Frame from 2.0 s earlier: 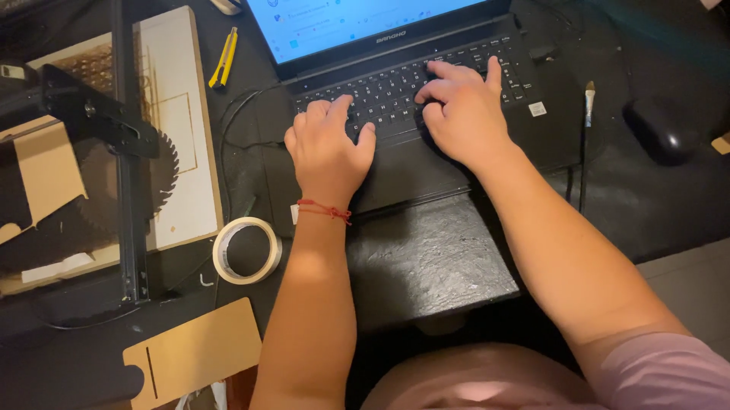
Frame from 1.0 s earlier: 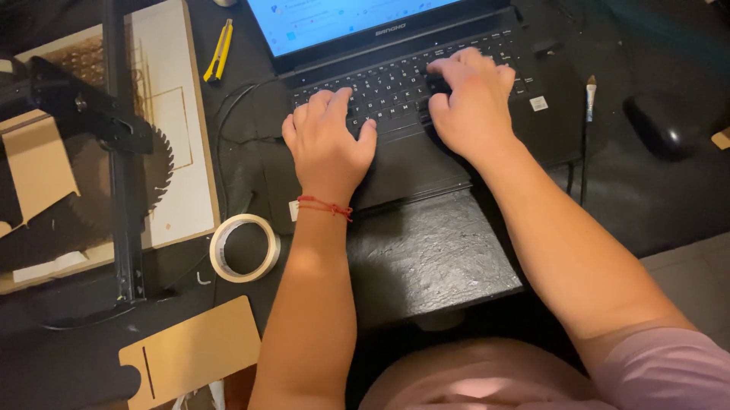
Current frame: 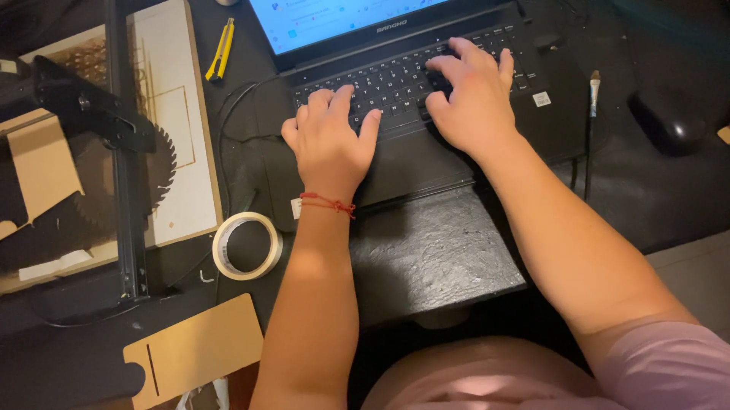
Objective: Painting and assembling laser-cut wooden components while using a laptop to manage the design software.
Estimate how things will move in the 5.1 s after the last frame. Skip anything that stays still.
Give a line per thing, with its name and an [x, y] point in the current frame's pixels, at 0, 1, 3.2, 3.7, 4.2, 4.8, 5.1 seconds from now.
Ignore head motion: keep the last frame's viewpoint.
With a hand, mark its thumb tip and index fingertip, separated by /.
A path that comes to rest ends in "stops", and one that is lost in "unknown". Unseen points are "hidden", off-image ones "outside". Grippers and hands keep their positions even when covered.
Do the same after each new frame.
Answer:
plain wooden panel with slot and notch: [196, 351] [196, 351] [196, 351] [196, 351] [199, 384] outside outside
left hand: [374, 113]/[350, 92] [426, 135]/[407, 107] unknown
right hand: [440, 95]/[429, 69] [519, 72]/[489, 53] unknown

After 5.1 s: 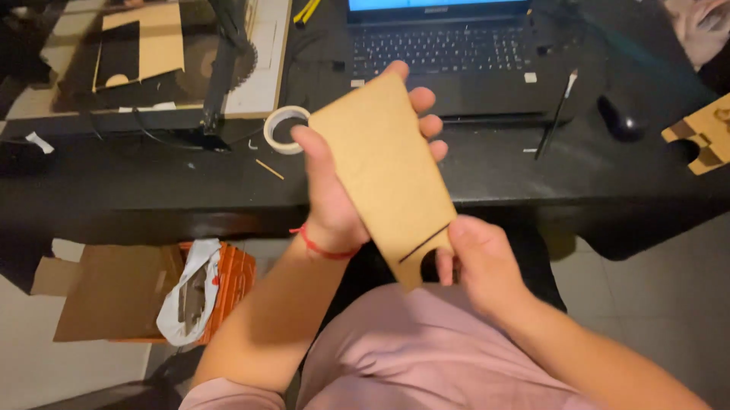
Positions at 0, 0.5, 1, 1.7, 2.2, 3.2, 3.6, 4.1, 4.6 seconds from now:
plain wooden panel with slot and notch: [384, 177] [440, 166] [452, 189] [456, 205] [482, 225] [476, 234] stops
left hand: [297, 137]/[399, 70] [464, 209]/[435, 111] [459, 140]/[440, 64] [478, 149]/[454, 71] [454, 200]/[454, 98] [451, 204]/[420, 143] [437, 189]/[392, 175] [440, 188]/[395, 173] [445, 187]/[398, 173]
right hand: [455, 222]/[448, 272] [471, 205]/[465, 264] [451, 226]/[460, 261] [463, 258]/[439, 226] [509, 259]/[457, 203] [503, 262]/[453, 217] stops

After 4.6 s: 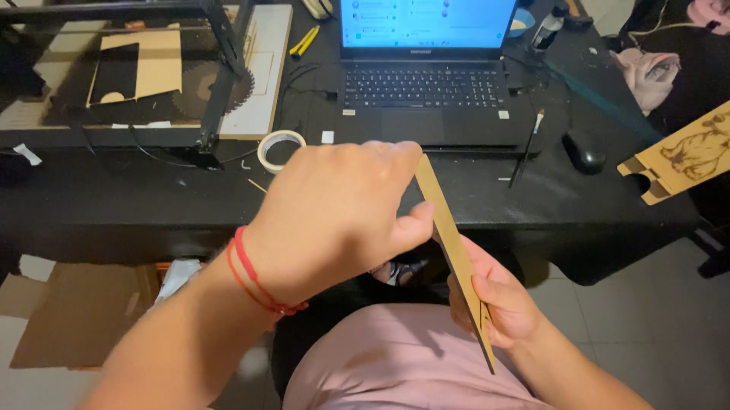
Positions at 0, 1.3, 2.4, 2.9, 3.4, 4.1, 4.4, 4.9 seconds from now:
plain wooden panel with slot and notch: [454, 253] [475, 244] [464, 214] [469, 217] [472, 221] [427, 202] [411, 200] [363, 196]
left hand: [427, 204]/[386, 191] [475, 196]/[474, 130] [399, 148]/[406, 145] [410, 185]/[412, 171] [412, 191]/[417, 192] [429, 249]/[402, 182] [424, 252]/[385, 168] [353, 220]/[370, 168]
right hand: [475, 279]/[432, 238] [490, 274]/[454, 231] [470, 273]/[477, 223] [475, 276]/[482, 222] [478, 282]/[487, 225] [428, 252]/[436, 209] [407, 288]/[408, 274] [571, 139]/[583, 121]

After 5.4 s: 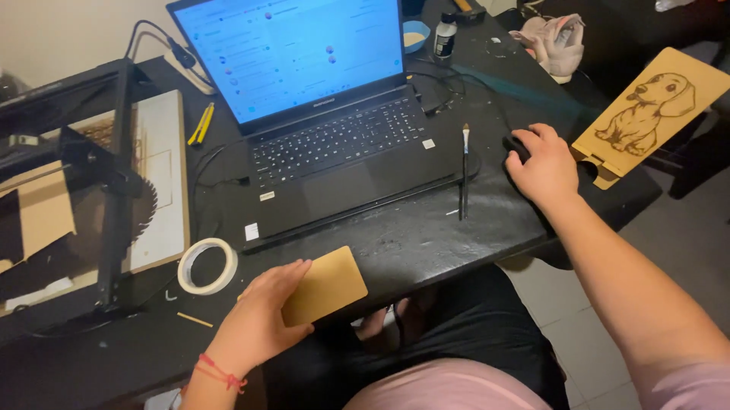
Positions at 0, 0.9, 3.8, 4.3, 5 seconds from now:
left hand: [309, 330]/[308, 264] [292, 340]/[294, 269] unknown
right hand: [514, 153]/[514, 134] [513, 151]/[523, 122] [516, 151]/[524, 127] [506, 156]/[512, 130] [509, 159]/[509, 137]

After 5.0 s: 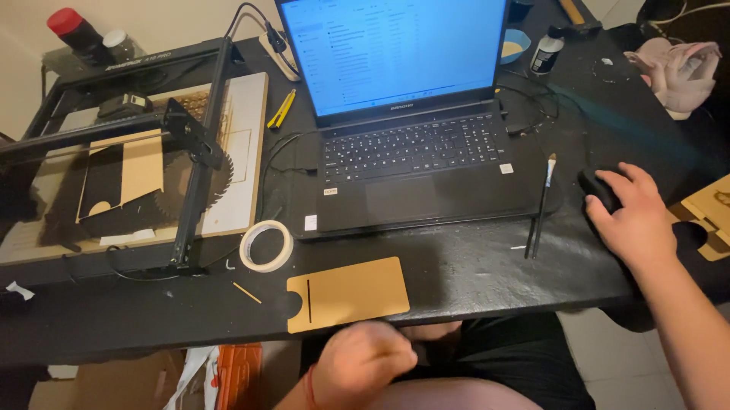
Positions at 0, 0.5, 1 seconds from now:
left hand: [413, 356]/[400, 367] [406, 267]/[397, 272] [413, 246]/[394, 265]

